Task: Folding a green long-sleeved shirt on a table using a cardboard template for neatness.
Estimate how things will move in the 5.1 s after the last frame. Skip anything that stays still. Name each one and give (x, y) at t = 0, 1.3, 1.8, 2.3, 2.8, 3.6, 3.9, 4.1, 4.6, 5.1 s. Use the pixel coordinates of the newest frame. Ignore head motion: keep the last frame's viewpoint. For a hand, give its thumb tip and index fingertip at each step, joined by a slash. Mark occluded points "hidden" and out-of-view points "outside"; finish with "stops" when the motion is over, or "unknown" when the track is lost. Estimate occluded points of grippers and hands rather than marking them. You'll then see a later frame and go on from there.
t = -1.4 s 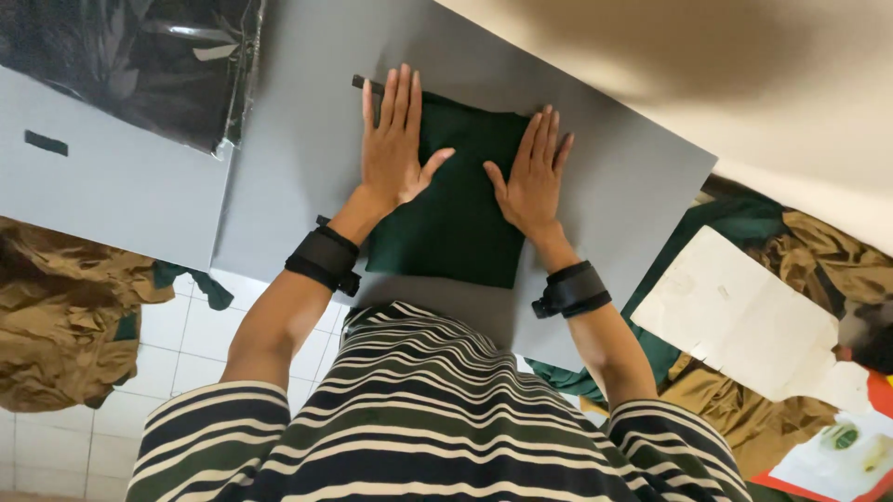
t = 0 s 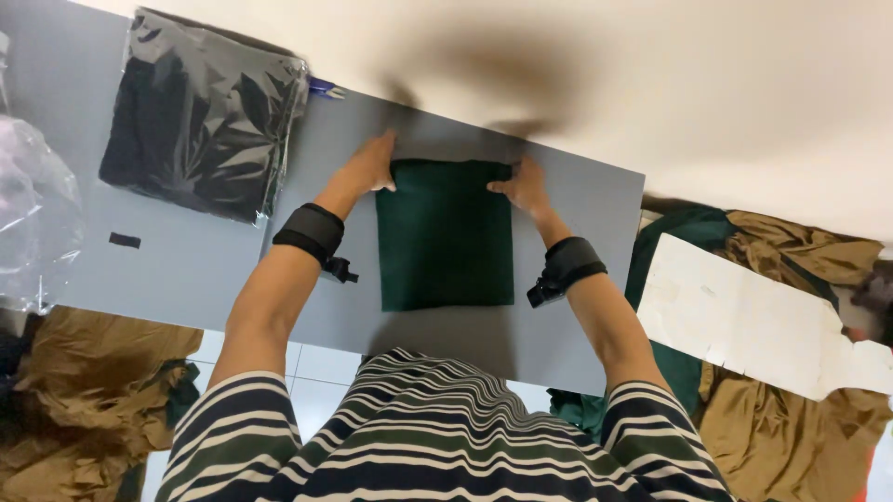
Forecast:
folded dark green shirt: (445, 234) (467, 200) (442, 228) (430, 255) (432, 258) (428, 247) (426, 248) (426, 250) (420, 249) (426, 238)
left hand: (396, 189)/(393, 139) (340, 184)/(333, 169) (366, 229)/(358, 231) (388, 221)/(367, 212) (388, 193)/(376, 166) (395, 182)/(390, 172) (394, 178)/(388, 174) (393, 178)/(388, 175) (387, 171)/(383, 169) (379, 168)/(358, 152)
right hand: (490, 184)/(514, 162) (534, 236)/(541, 218) (487, 259)/(506, 235) (478, 252)/(499, 244) (490, 218)/(503, 200) (490, 209)/(485, 196) (490, 212)/(486, 198) (491, 217)/(494, 207) (485, 218)/(493, 216) (482, 193)/(502, 177)

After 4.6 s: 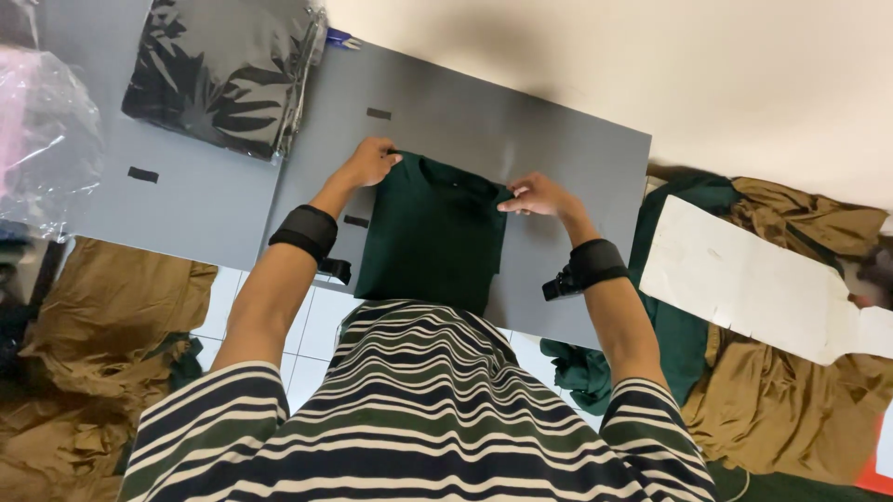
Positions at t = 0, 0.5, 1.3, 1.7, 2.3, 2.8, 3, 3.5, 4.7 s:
folded dark green shirt: (433, 233) (440, 222) (444, 224) (441, 229) (432, 231) (431, 242) (425, 252) (417, 237) (395, 217)
left hand: (401, 152)/(397, 150) (394, 148)/(372, 131) (388, 203)/(377, 208) (393, 206)/(381, 186) (391, 175)/(372, 175) (370, 175)/(364, 182) (399, 205)/(385, 179) (426, 243)/(387, 193) (335, 260)/(314, 239)
right hand: (501, 203)/(509, 201) (498, 177)/(519, 161) (498, 224)/(513, 230) (505, 222)/(515, 219) (488, 210)/(493, 195) (495, 189)/(503, 186) (469, 219)/(476, 204) (429, 260)/(442, 215) (430, 238)/(463, 172)

